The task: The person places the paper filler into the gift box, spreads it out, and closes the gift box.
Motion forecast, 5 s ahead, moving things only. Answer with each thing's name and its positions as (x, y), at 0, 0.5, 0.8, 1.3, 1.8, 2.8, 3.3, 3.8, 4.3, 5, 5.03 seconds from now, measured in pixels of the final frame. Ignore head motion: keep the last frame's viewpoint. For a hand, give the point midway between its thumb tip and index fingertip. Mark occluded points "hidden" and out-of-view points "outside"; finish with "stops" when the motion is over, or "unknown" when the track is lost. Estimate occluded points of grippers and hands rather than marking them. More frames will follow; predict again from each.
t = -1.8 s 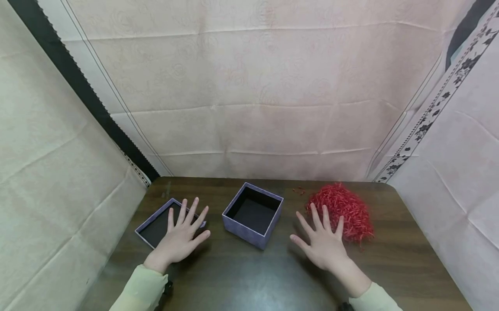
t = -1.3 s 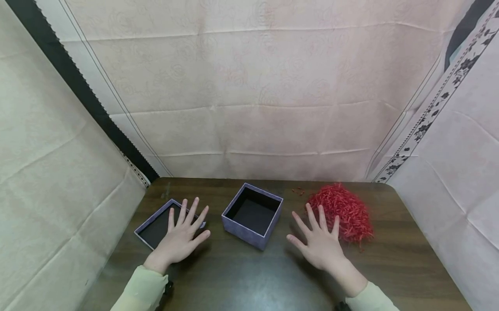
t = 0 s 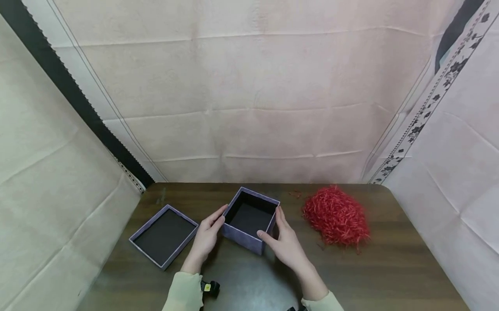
clump of red shredded paper: hidden hidden hidden hidden hidden (332, 210) (337, 203) (345, 195) (350, 183) (319, 180) (316, 181)
right hand: (267, 217) (267, 218) (269, 218) (271, 218) (299, 203) (330, 208) (341, 200) (350, 192) (358, 180) (326, 178) (323, 178)

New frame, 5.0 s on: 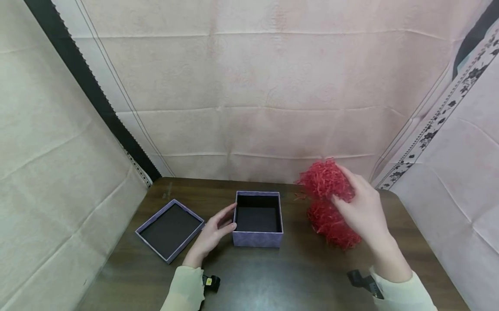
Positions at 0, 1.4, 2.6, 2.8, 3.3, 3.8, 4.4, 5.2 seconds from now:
clump of red shredded paper: (326, 182) (263, 199) (256, 217) stops
right hand: (334, 180) (267, 189) (256, 205) (256, 211) (250, 218) (248, 215) (254, 219) (251, 211)

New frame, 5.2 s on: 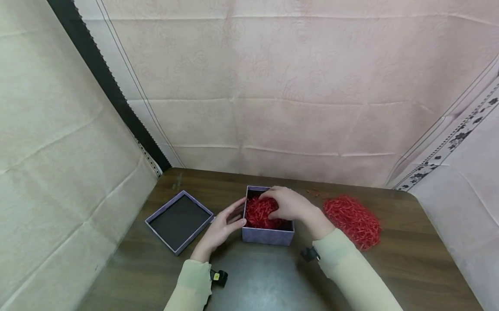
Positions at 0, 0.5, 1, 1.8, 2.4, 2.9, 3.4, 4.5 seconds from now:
right hand: (262, 208) (266, 218) (265, 215) (272, 210) (283, 208) (298, 204) (315, 203) (328, 218)

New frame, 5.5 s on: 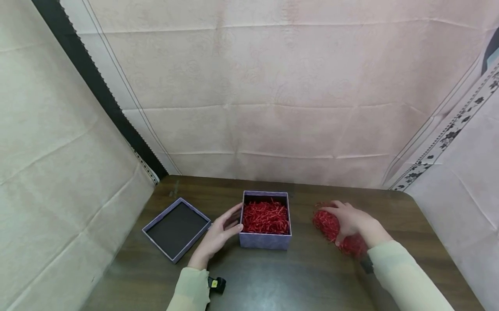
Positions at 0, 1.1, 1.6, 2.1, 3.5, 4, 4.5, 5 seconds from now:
clump of red shredded paper: (340, 231) (343, 232) (350, 225) (349, 214) (262, 210) (261, 216) stops
right hand: (327, 227) (330, 225) (334, 215) (331, 206) (251, 200) (251, 213) (252, 216) (258, 222)

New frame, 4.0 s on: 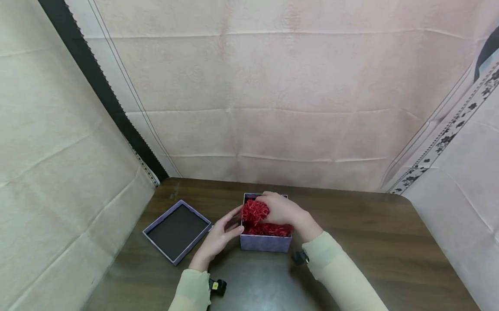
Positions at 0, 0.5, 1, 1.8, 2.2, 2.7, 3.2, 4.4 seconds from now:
right hand: (252, 215) (253, 218) (259, 224) (251, 221) (251, 224) (257, 219) (264, 222) (280, 216)

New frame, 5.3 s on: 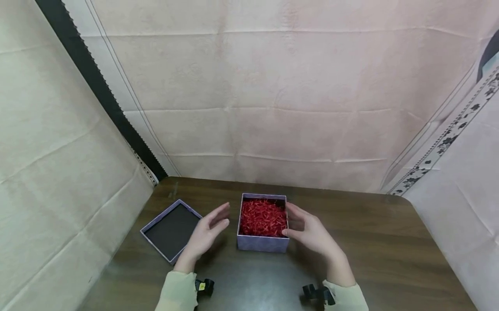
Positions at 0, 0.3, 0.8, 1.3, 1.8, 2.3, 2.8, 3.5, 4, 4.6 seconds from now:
purple gift box lid: (175, 231) (175, 231) (175, 231) (175, 231) (175, 232) (175, 232) (177, 232) (194, 219) (225, 224) (255, 235)
left hand: (226, 212) (200, 212) (155, 219) (148, 229) (145, 233) (146, 235) (149, 235) (164, 217) (195, 214) (225, 218)
right hand: (282, 217) (282, 218) (282, 218) (282, 219) (282, 219) (282, 219) (282, 219) (282, 216) (274, 214) (271, 217)

